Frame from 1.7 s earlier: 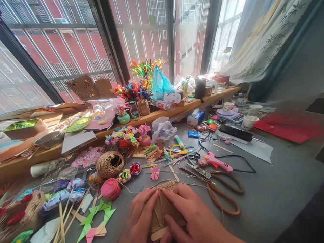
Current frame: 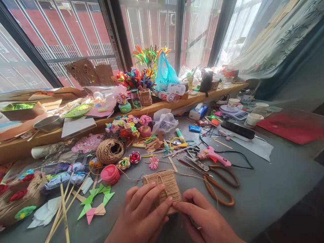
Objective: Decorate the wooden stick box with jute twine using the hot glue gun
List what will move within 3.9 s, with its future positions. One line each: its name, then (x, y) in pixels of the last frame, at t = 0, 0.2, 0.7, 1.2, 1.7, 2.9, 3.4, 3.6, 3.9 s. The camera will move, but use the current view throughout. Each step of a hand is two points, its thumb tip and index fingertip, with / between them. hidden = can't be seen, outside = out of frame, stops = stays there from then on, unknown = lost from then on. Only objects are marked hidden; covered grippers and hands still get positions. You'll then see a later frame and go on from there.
loose strand of jute twine: (172, 201) (175, 207) (178, 206) (176, 175) (176, 175) (174, 173) stops
right hand: (186, 214)/(168, 208) (187, 213)/(178, 215) (184, 208)/(180, 209) (177, 168)/(176, 170) (174, 167)/(175, 168) (174, 169)/(174, 170) (171, 167)/(173, 168) stops

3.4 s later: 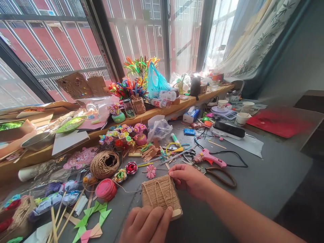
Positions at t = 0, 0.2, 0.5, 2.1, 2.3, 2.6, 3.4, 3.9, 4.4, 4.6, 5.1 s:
pink hot glue gun: (209, 157) (209, 157) (209, 157) (207, 156) (207, 160) (207, 169) (198, 188) stops
loose strand of jute twine: (171, 180) (170, 179) (170, 180) (186, 222) stops
right hand: (168, 175)/(171, 176) (167, 175)/(170, 176) (168, 174)/(169, 176) (211, 159)/(211, 159) unknown

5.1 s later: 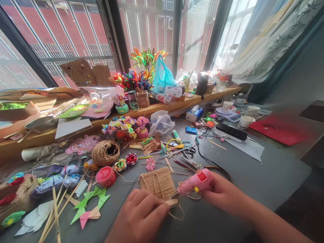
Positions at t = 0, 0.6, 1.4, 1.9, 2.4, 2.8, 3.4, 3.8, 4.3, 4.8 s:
pink hot glue gun: (199, 182) (201, 180) (209, 154) stops
loose strand of jute twine: (183, 211) (183, 211) (183, 211) (183, 211) (172, 204) (172, 201) (173, 199) (172, 195) stops
left hand: (162, 211)/(170, 210) (161, 210)/(169, 209) (160, 205)/(169, 206) (160, 205)/(169, 207) (164, 204)/(168, 203) (163, 203)/(166, 198) (164, 204)/(168, 197) (164, 204)/(169, 198) (165, 203)/(171, 200) (166, 206)/(173, 202)
right hand: (195, 194)/(184, 187) (197, 194)/(186, 185) (207, 153)/(208, 161) (207, 155)/(208, 161) (176, 208)/(171, 215) (183, 204)/(179, 213) (182, 201)/(179, 207) (175, 192)/(176, 197) (174, 194)/(173, 196) (175, 195)/(173, 195)

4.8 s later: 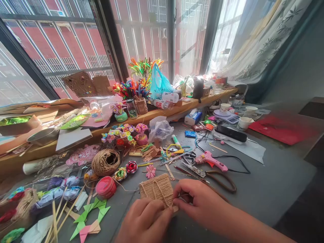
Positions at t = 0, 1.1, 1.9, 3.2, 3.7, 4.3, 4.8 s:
twine-wrapped wooden stick box: (159, 192) (160, 193) (160, 193) (159, 194) (159, 193) (157, 201) (157, 200)
loose strand of jute twine: (172, 202) (171, 206) (175, 206) (168, 178) (167, 176) stops
left hand: (166, 217)/(173, 211) (166, 211)/(165, 196) (163, 213)/(171, 206) (163, 215)/(171, 211) unknown
right hand: (176, 204)/(174, 204) (182, 215)/(170, 215) (184, 209)/(175, 209) (167, 176)/(169, 176) (166, 174)/(164, 173) (164, 175)/(165, 174) (163, 174)/(164, 174)

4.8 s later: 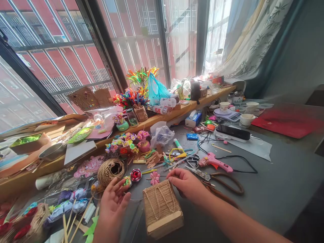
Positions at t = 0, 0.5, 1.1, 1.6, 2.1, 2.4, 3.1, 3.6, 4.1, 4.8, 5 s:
twine-wrapped wooden stick box: (163, 208) (164, 206) (164, 209) (164, 210) (163, 212) (163, 212) (161, 218) stops
pink hot glue gun: (214, 161) (214, 161) (214, 161) (214, 161) (214, 161) (214, 161) (224, 156) (194, 182) (188, 184) stops
loose strand of jute twine: (169, 182) (168, 180) (166, 182) (166, 182) (166, 181) (183, 184) (180, 184) (165, 183) stops
left hand: (128, 190)/(124, 183) (161, 191)/(159, 185) (162, 186)/(157, 190) (160, 178)/(157, 190) (171, 185)/(165, 194) (168, 184)/(162, 191) (163, 187)/(158, 195) (164, 189)/(161, 190) (163, 189)/(154, 193) stops
right hand: (166, 181)/(168, 180) (165, 181)/(168, 182) (164, 183)/(166, 183) (163, 183)/(165, 184) (165, 182)/(162, 180) (209, 154)/(205, 154) (226, 168)/(218, 160) (198, 199)/(184, 186) (192, 199)/(181, 192) (190, 198)/(177, 183) (189, 197)/(177, 183)

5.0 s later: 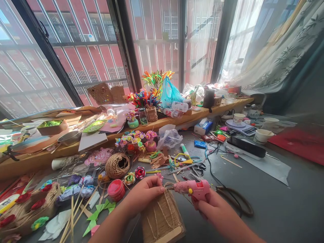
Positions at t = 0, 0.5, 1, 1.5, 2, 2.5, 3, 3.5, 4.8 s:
pink hot glue gun: (196, 190) (196, 192) (198, 195) (203, 198) (227, 176) (218, 173) (220, 176) (222, 179) (222, 179)
loose strand of jute twine: (169, 184) (169, 185) (169, 184) (170, 184) (178, 187) (181, 187) (177, 187) (167, 185) (169, 183)
right hand: (193, 203)/(181, 188) (193, 206)/(182, 194) (195, 207)/(184, 196) (205, 216)/(193, 201) (219, 173)/(233, 185) (213, 171)/(224, 180) (198, 172)/(194, 172) (166, 184)/(169, 190) (171, 177)/(169, 182)

